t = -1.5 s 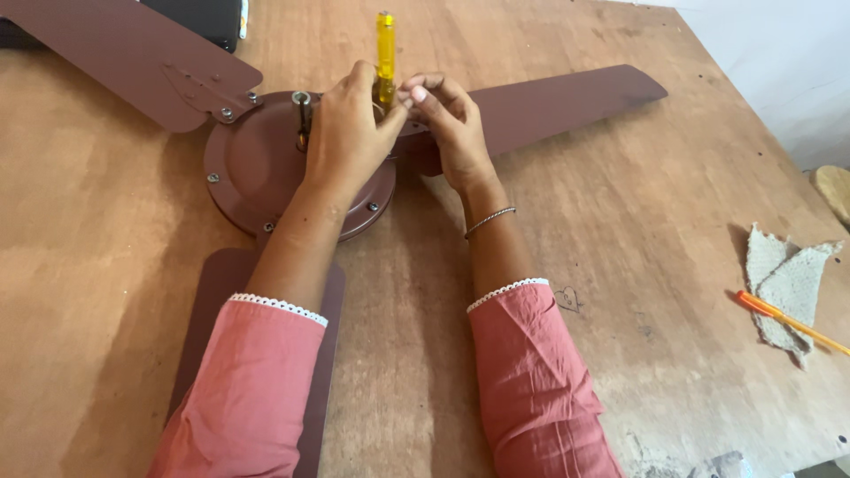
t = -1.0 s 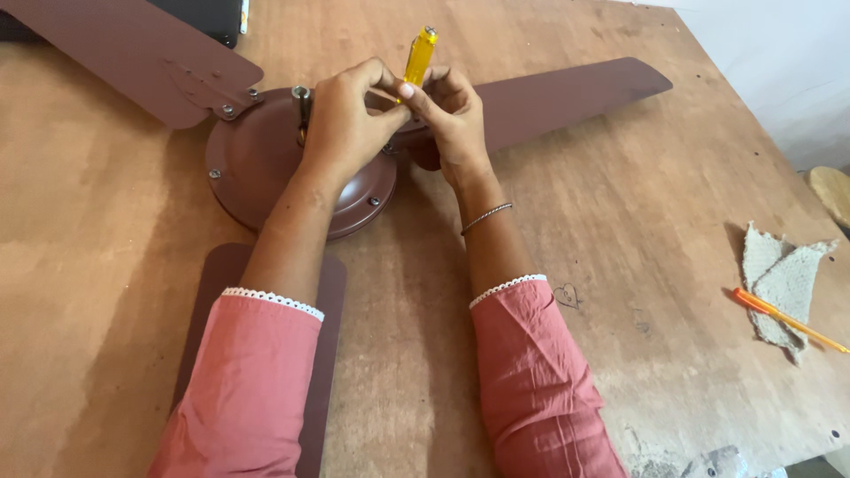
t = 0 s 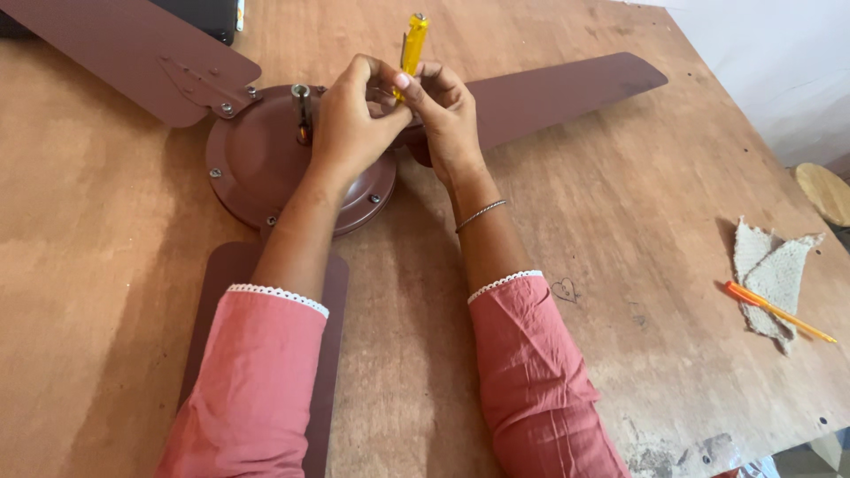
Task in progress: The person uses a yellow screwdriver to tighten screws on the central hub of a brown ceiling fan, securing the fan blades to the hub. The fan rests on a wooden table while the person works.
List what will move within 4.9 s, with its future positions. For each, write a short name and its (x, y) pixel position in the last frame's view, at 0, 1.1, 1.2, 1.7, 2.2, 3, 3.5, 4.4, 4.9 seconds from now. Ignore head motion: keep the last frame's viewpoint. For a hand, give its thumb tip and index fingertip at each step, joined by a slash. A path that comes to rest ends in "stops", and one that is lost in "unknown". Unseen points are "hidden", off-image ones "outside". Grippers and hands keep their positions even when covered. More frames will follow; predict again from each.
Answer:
left hand: (413, 102)/(391, 85) (399, 100)/(398, 94) (403, 110)/(394, 98) (406, 108)/(391, 107) (401, 105)/(374, 98) (397, 115)/(391, 105) (396, 112)/(377, 102) (400, 113)/(384, 107) (401, 120)/(386, 113)
right hand: (406, 81)/(408, 74) (399, 80)/(410, 80) (399, 79)/(406, 79) (404, 80)/(393, 72) (390, 89)/(405, 79) (419, 77)/(384, 74) (387, 91)/(405, 84) (395, 83)/(383, 77) (392, 85)/(381, 80)

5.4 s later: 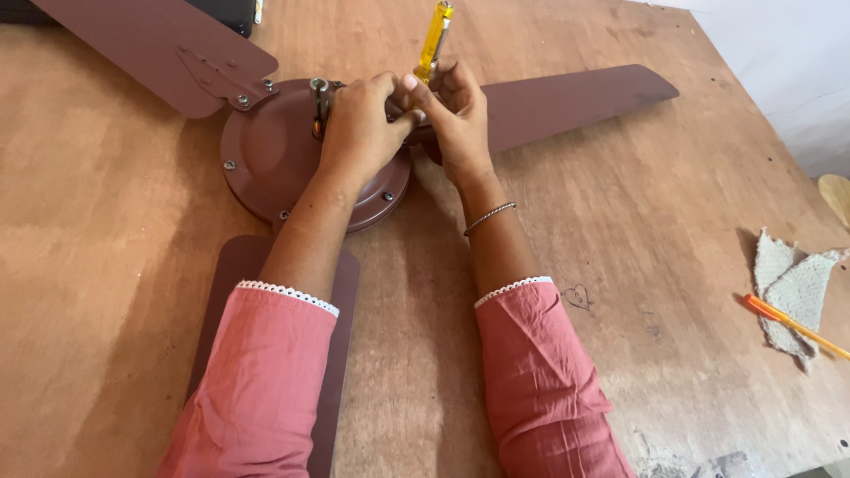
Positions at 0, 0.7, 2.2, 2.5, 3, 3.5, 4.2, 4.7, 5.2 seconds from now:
yellow screwdriver: (428, 62) (425, 60) (426, 61) (428, 62) (429, 61) (424, 56) (414, 57) (417, 62) (409, 60)
left hand: (418, 114)/(402, 106) (420, 116)/(399, 107) (421, 110)/(409, 107) (416, 115)/(399, 103) (417, 103)/(416, 90) (420, 104)/(395, 86) (417, 105)/(392, 100) (415, 110)/(413, 102) (417, 105)/(394, 102)
right hand: (410, 82)/(421, 75) (411, 81)/(413, 74) (438, 70)/(407, 65) (407, 81)/(426, 69) (436, 71)/(408, 71) (415, 71)/(423, 68) (409, 77)/(426, 64) (428, 78)/(408, 71) (405, 84)/(415, 72)

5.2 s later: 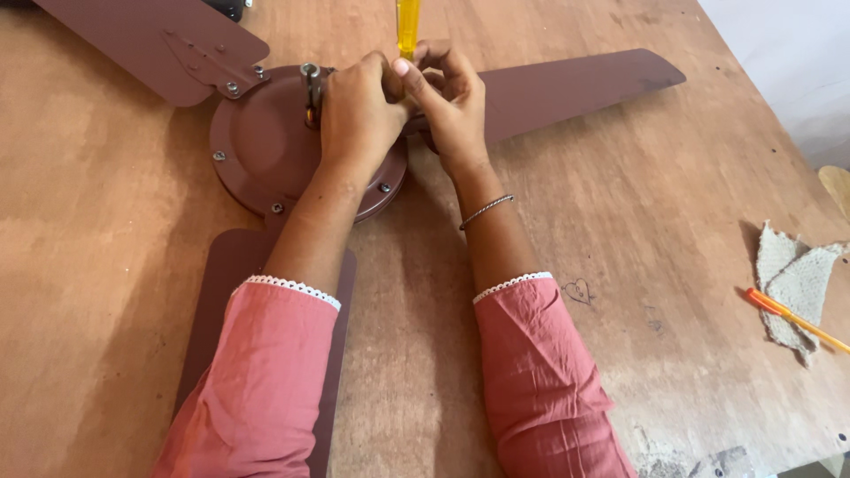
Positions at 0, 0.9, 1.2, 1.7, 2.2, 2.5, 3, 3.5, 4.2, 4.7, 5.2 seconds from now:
left hand: (415, 93)/(392, 89) (417, 98)/(389, 94) (410, 99)/(410, 88) (416, 101)/(392, 93) (416, 92)/(408, 86) (418, 95)/(397, 92) (422, 92)/(392, 98) (419, 89)/(395, 94) stops
right hand: (403, 69)/(413, 58) (402, 68)/(413, 57) (430, 60)/(407, 54) (403, 66)/(427, 46) (423, 60)/(410, 49) (408, 71)/(417, 50) (406, 66)/(415, 57) (407, 65)/(415, 55) (414, 62)/(423, 53) (412, 66)/(416, 49) (414, 63)/(420, 46)

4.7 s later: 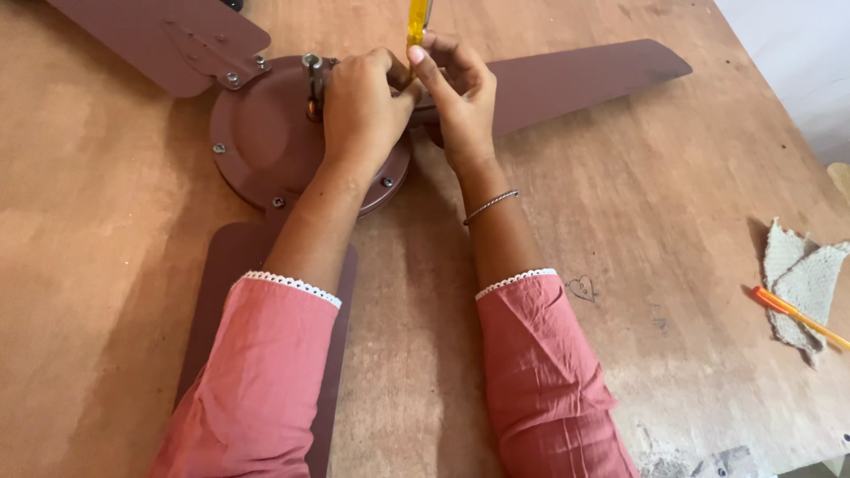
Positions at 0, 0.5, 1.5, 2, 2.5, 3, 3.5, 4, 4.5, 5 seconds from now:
yellow screwdriver: (416, 35) (423, 34) (430, 40) (420, 30) (421, 29) (423, 34) (441, 34) (439, 35) (430, 34) (425, 36)
left hand: (418, 82)/(403, 84) (422, 83)/(405, 82) (421, 86)/(404, 84) (416, 93)/(407, 82) (414, 96)/(401, 90) (406, 96)/(400, 90) (407, 110)/(394, 96) (405, 113)/(390, 99) (402, 109)/(387, 101) (406, 105)/(393, 95)
right hand: (417, 56)/(422, 39) (420, 53)/(425, 36) (413, 60)/(431, 49) (426, 50)/(425, 34) (420, 56)/(418, 28) (413, 58)/(432, 43) (425, 44)/(447, 43) (417, 50)/(434, 22) (431, 54)/(419, 20) (417, 58)/(420, 29)

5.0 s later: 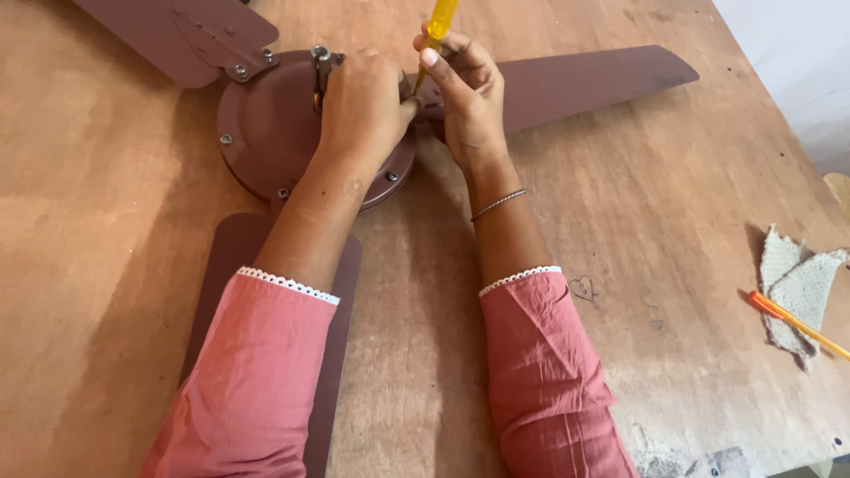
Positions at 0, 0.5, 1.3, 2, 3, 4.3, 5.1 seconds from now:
yellow screwdriver: (434, 36) (433, 34) (419, 37) (466, 40) (459, 46) (489, 50) (469, 47)
left hand: (412, 104)/(399, 94) (408, 99)/(394, 88) (408, 102)/(395, 87) (410, 116)/(407, 107) (402, 123)/(397, 103) (431, 146)/(421, 154) (406, 100)/(410, 94)
right hand: (425, 57)/(429, 29) (434, 49)/(436, 35) (406, 58)/(421, 25) (461, 38)/(467, 29) (465, 35)/(469, 30) (499, 46)/(483, 32) (480, 41)/(460, 29)

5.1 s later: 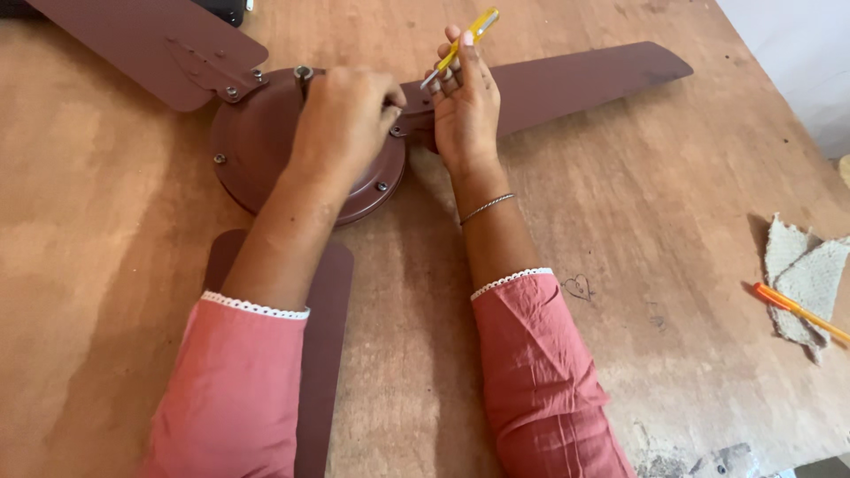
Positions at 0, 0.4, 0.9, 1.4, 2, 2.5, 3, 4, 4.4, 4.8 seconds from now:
yellow screwdriver: (460, 46) (454, 43) (498, 52) (487, 75) (481, 78) (478, 78) (477, 83) (475, 79) (472, 81) (473, 70)
left hand: (396, 105)/(400, 98) (398, 122)/(405, 116) (399, 123)/(404, 116) (407, 125)/(413, 123) (406, 119)/(418, 111) (400, 125)/(417, 104) (399, 122)/(400, 94) (406, 272)/(398, 253) (408, 270)/(396, 254) (414, 265)/(394, 248)
right hand: (470, 41)/(451, 29) (459, 40)/(443, 26) (495, 46)/(478, 63) (483, 67)/(471, 86) (478, 70)/(468, 91) (476, 70)/(466, 87) (474, 73)/(464, 91) (471, 69)/(461, 92) (469, 70)/(460, 94) (471, 64)/(463, 86)

